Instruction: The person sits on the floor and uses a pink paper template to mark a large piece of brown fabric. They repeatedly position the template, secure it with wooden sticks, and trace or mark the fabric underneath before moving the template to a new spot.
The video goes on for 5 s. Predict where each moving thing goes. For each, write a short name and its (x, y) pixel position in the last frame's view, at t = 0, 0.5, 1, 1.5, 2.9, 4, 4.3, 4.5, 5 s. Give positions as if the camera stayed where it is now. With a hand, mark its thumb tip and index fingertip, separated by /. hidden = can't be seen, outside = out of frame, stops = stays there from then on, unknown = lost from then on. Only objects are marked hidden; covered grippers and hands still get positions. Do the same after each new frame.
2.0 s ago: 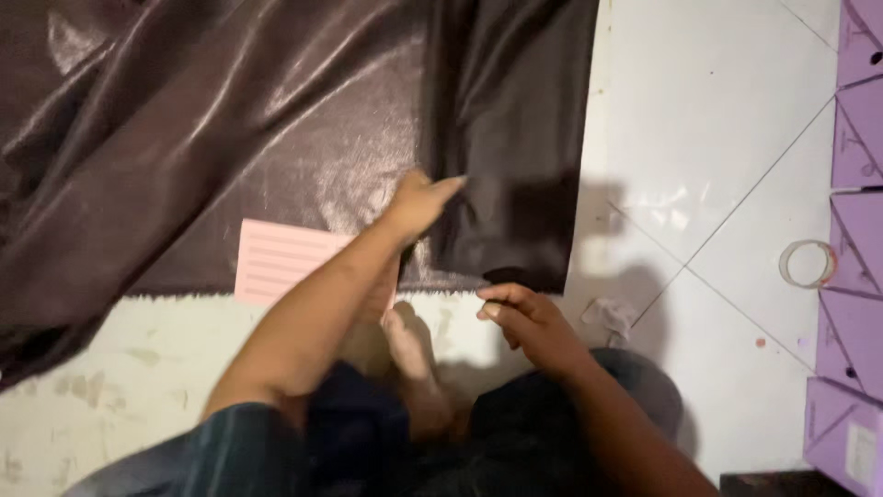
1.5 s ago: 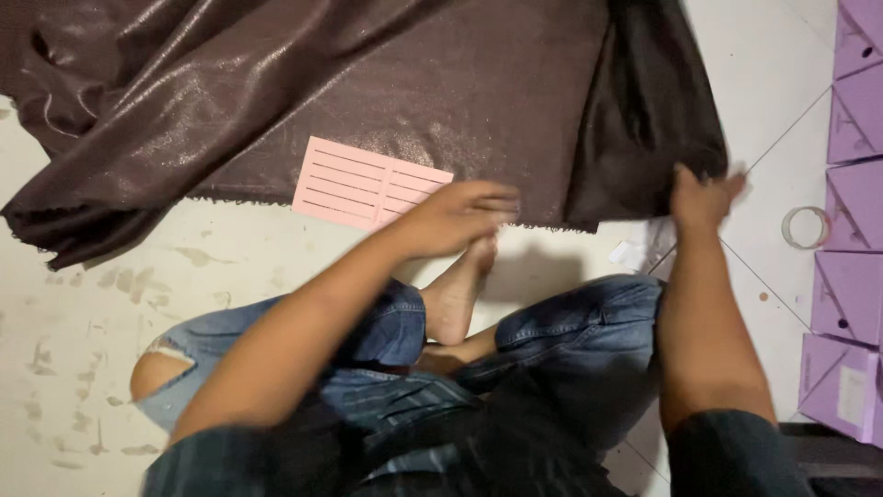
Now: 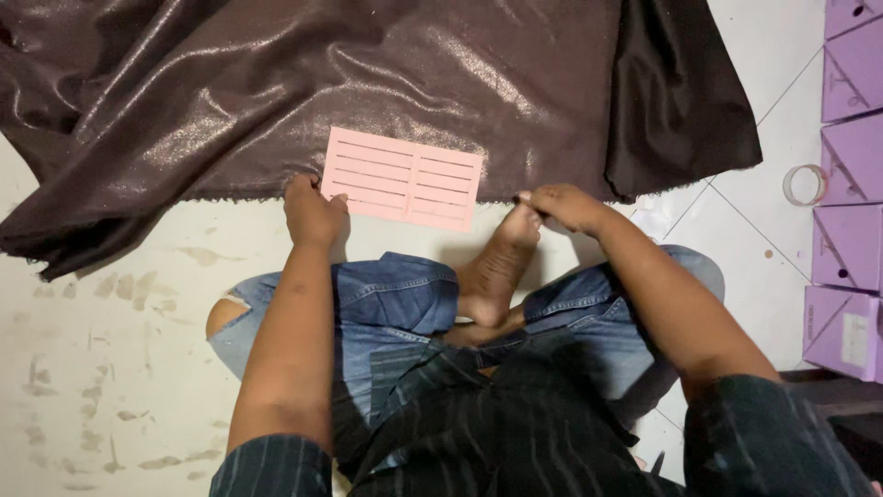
pink paper template: (402, 178) (407, 181) (412, 178) (477, 167) (477, 170) (459, 163) stops
large brown fabric: (379, 90) (400, 107) stops
left hand: (344, 197)/(313, 179) (351, 198)/(318, 180) (370, 212)/(320, 191) (409, 196)/(411, 188) (378, 192)/(379, 164) (382, 199)/(381, 169) (377, 199)/(377, 172) (369, 200)/(374, 173) (362, 200)/(366, 177)
right hand: (522, 193)/(526, 211) (536, 222)/(530, 219) (537, 234)/(535, 232) (533, 180)/(535, 189) (530, 183)/(557, 170) (526, 179)/(535, 163) (542, 183)/(548, 168) (552, 199)/(546, 196) (533, 203)/(526, 195)

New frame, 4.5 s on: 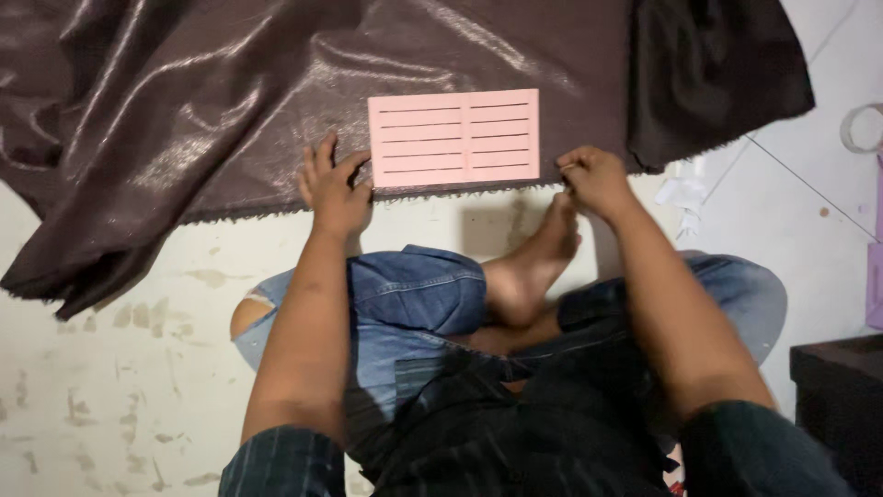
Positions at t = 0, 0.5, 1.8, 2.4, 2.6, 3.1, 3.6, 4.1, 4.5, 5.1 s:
left hand: (370, 187)/(371, 158) (363, 189)/(364, 163) (383, 184)/(378, 169) (374, 181)/(381, 169) (373, 181)/(379, 167) (381, 191)/(373, 169) (370, 203)/(361, 172) (380, 211)/(353, 175) (383, 212)/(358, 177) (391, 207)/(366, 171)
right hand: (566, 163)/(560, 160) (545, 171)/(537, 162) (554, 179)/(553, 166) (556, 182)/(554, 169) (555, 181)/(553, 167) (549, 181)/(547, 171) (525, 170)/(533, 164) (567, 136)/(564, 134) (520, 167)/(536, 120) (526, 166)/(537, 127)

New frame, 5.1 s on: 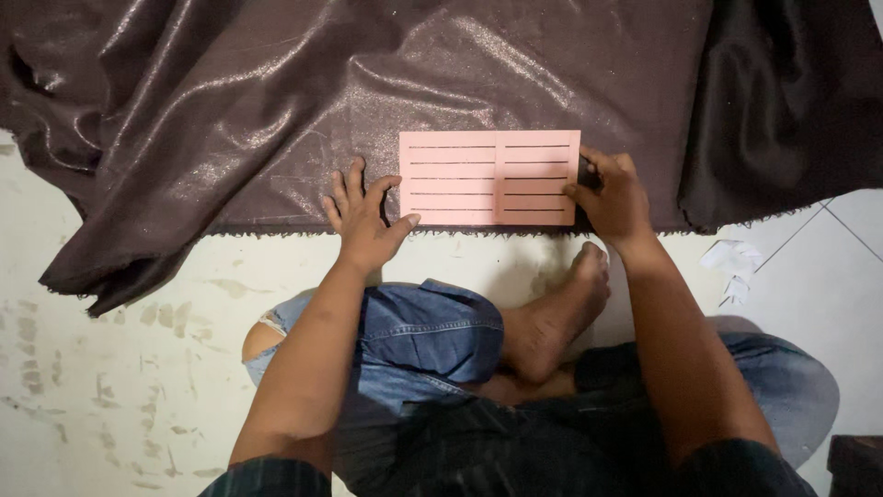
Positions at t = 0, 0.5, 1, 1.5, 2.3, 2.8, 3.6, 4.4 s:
pink paper template: (490, 178) (490, 176) (488, 198) (491, 200) (491, 192) (490, 194) (493, 198) (495, 198)
left hand: (419, 222)/(398, 183) (430, 228)/(446, 203) (426, 236)/(444, 211) (420, 238)/(438, 212) (417, 231)/(433, 208) (419, 233)/(435, 210) (410, 233)/(425, 207) (413, 234)/(428, 206)
right hand: (566, 192)/(583, 152) (562, 191)/(585, 119) (577, 199)/(576, 185) (572, 198)/(570, 187) (562, 195)/(558, 168) (562, 200)/(561, 180) (559, 240)/(556, 190) (546, 248)/(554, 199)

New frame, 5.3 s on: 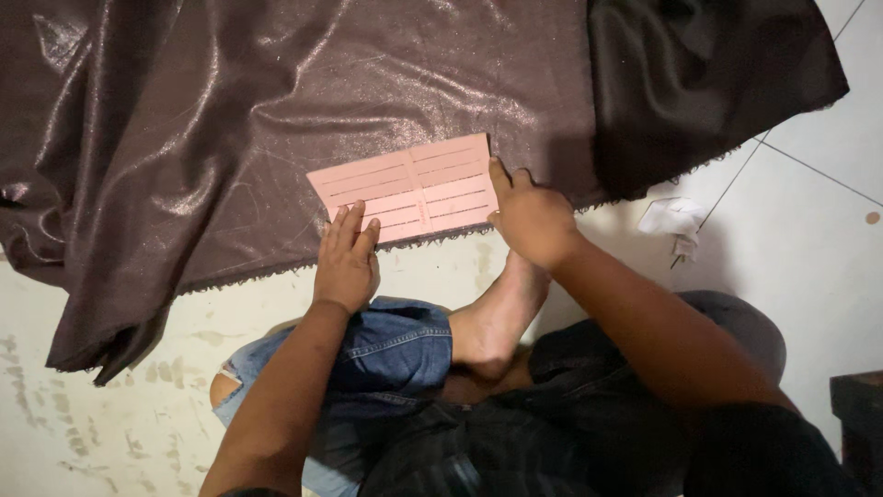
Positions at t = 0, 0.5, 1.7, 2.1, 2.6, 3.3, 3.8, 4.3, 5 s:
thin wooden stick: hidden hidden (525, 149) (528, 132) (487, 133) (467, 151) (458, 148) (400, 165) (398, 170)
left hand: (369, 252)/(379, 223) (375, 251)/(381, 223) (406, 222)/(405, 206) (412, 225)/(418, 186) (416, 223)/(420, 189) (429, 220)/(429, 188) (437, 216)/(432, 189) (438, 215)/(433, 179) (438, 205)/(421, 186)
right hand: (494, 218)/(499, 162) (496, 214)/(502, 175) (539, 145)/(532, 146) (528, 125)/(522, 126) (487, 142)/(483, 141) (467, 151)/(461, 151) (455, 148)/(457, 149) (395, 167)/(397, 166) (391, 172)/(389, 176)

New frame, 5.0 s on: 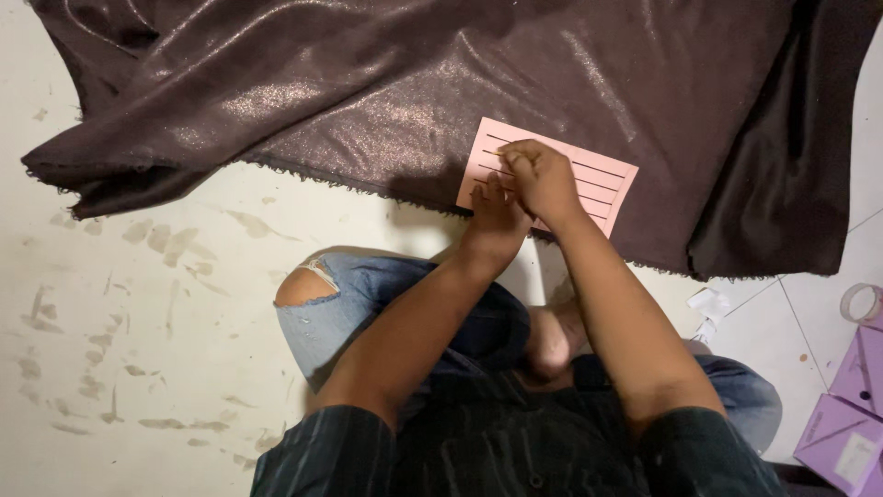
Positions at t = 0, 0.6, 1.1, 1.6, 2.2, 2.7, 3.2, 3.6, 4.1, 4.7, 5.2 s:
thin wooden stick: (516, 155) (508, 155) (537, 163) (490, 149) (487, 154) (485, 169) (483, 184) (484, 168) (499, 147) hidden hidden
left hand: (518, 202)/(516, 178) (526, 208)/(512, 180) (525, 200)/(528, 173) (519, 213)/(523, 181) (539, 207)/(495, 167) (540, 193)/(501, 161) (536, 199)/(508, 168) (537, 201)/(519, 168) (523, 213)/(526, 183) (534, 226)/(538, 199) (524, 231)/(532, 200)
right hand: (511, 153)/(500, 154) (505, 159)/(502, 153) (527, 162)/(525, 159) (492, 146)/(484, 148) (488, 158)/(479, 154) (483, 183)/(474, 182) (484, 188)/(472, 187) (493, 173)/(480, 169) (506, 147)/(503, 145) (498, 175)/(486, 177) (499, 180)/(484, 177)

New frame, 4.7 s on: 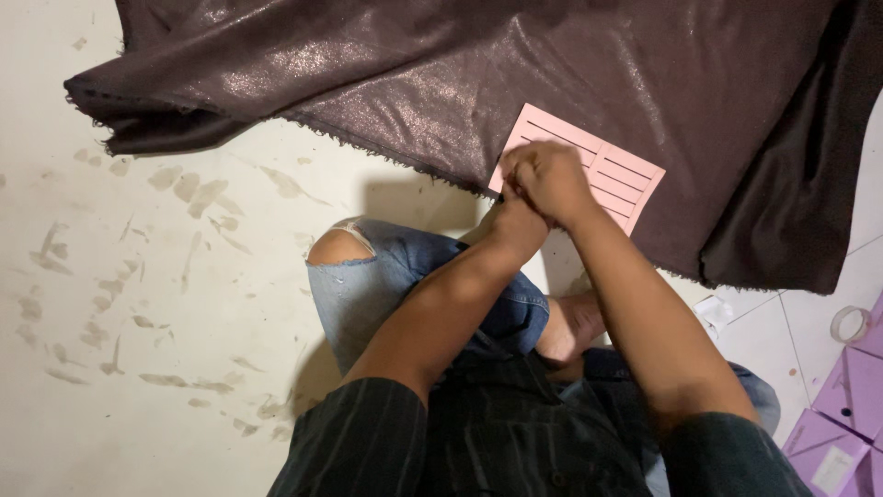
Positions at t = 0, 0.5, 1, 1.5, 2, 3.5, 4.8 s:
thin wooden stick: hidden hidden (606, 193) (626, 270) (583, 268) (568, 289) hidden
left hand: (548, 223)/(554, 197) (538, 226)/(548, 197) (572, 187)/(572, 149) (495, 111)/(612, 102) (479, 108)/(606, 89) (483, 109)/(621, 95) (433, 90)/(573, 44)
right hand: (525, 165)/(512, 167) (527, 170)/(512, 166) (629, 192)/(613, 189) (597, 261)/(593, 246) (583, 275)/(584, 263) (570, 293)/(575, 285) (581, 293)/(584, 287)

